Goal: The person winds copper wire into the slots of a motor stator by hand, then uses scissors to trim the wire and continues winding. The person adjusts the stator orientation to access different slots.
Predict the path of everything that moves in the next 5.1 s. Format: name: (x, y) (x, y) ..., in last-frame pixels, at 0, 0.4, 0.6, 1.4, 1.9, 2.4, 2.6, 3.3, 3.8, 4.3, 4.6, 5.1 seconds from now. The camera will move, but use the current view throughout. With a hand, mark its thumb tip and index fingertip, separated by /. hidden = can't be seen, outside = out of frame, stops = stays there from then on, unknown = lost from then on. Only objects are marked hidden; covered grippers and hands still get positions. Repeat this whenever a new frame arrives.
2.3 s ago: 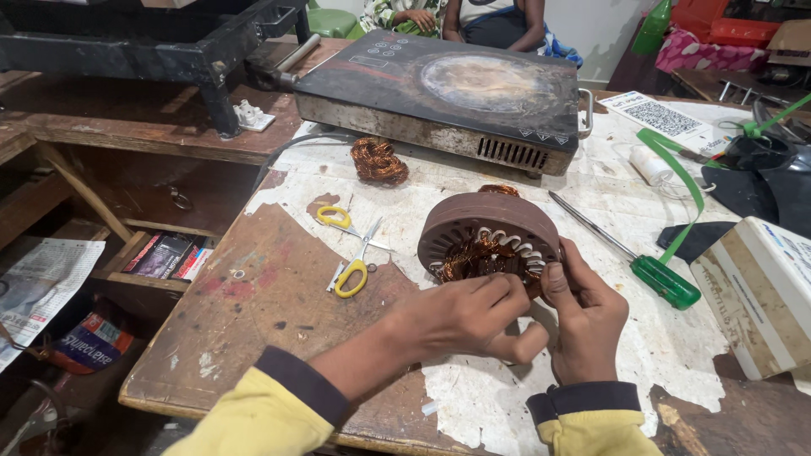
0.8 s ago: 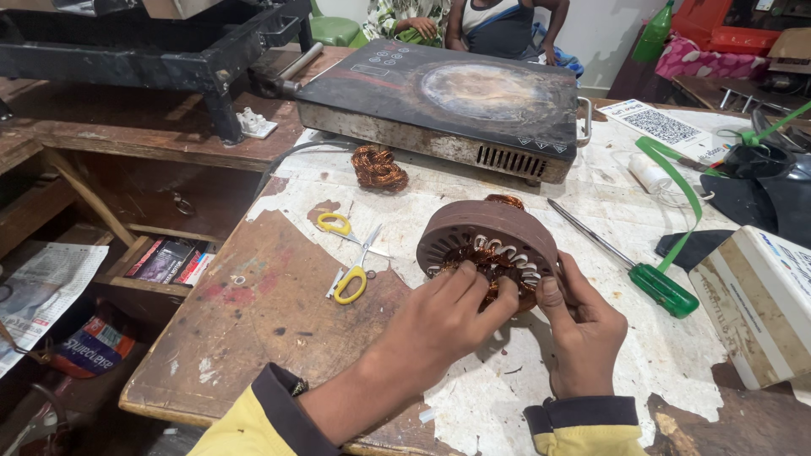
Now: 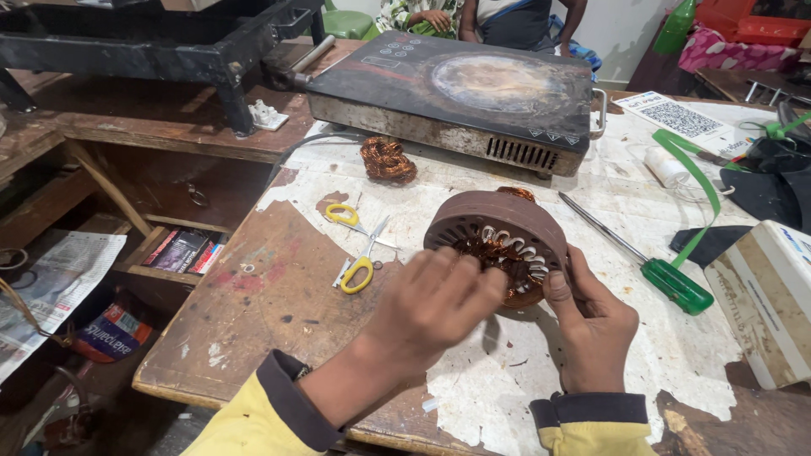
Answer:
brown motor stator with copper windings: (495, 242) (498, 244) (496, 244) (491, 244) (496, 247) (499, 248) (500, 247) (499, 248) (488, 245) (488, 249) (488, 250) (478, 249)
left hand: (489, 290)/(490, 268) (488, 283)/(456, 189) (479, 277)/(450, 180) (478, 274)/(440, 173) (471, 275)/(456, 172) (485, 276)/(474, 184) (483, 274)/(471, 189) (490, 274)/(519, 229) (496, 320)/(534, 273) (490, 327)/(538, 298) (509, 323)/(511, 335) (502, 327)/(501, 300)

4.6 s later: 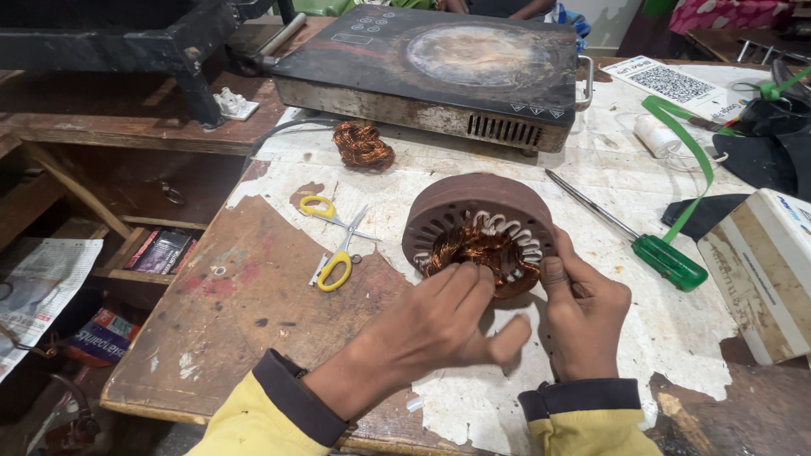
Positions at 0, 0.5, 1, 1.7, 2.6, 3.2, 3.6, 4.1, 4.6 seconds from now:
brown motor stator with copper windings: (479, 232) (469, 231) (476, 246) (475, 248) (469, 244) (471, 240) (459, 239) (465, 243) (479, 245)
left hand: (503, 305)/(505, 319) (495, 311)/(492, 285) (501, 321)/(519, 279) (483, 301)/(504, 266) (507, 293)/(520, 270) (453, 253)/(496, 177) (450, 256)/(563, 212) (447, 239)/(510, 187) (458, 220)/(524, 187)
right hand: (544, 259)/(556, 232) (539, 254)/(547, 229) (546, 269)/(559, 240) (549, 270)/(561, 240) (538, 274)/(550, 243) (528, 263)/(533, 231) (528, 268)/(527, 244) (515, 266)/(534, 234) (529, 275)/(539, 242)

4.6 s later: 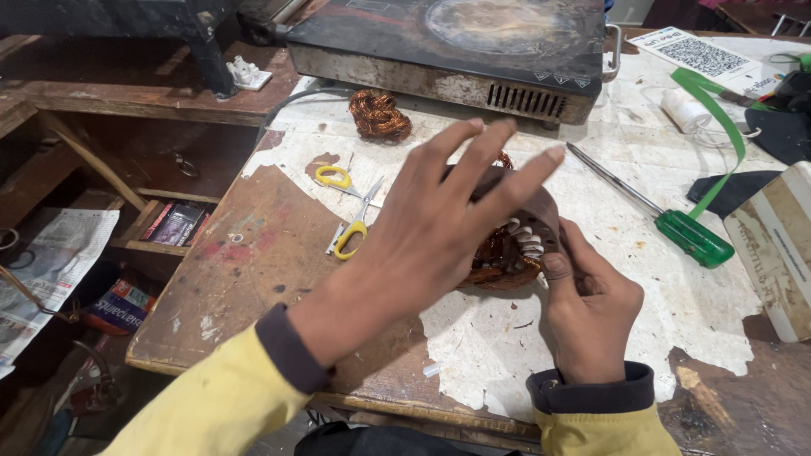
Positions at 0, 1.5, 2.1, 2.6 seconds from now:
brown motor stator with copper windings: (492, 224) (482, 220) (482, 209) (473, 211)
left hand: (473, 197)/(544, 160) (484, 284)/(486, 270) (477, 296)/(489, 255) (453, 292)/(476, 257)

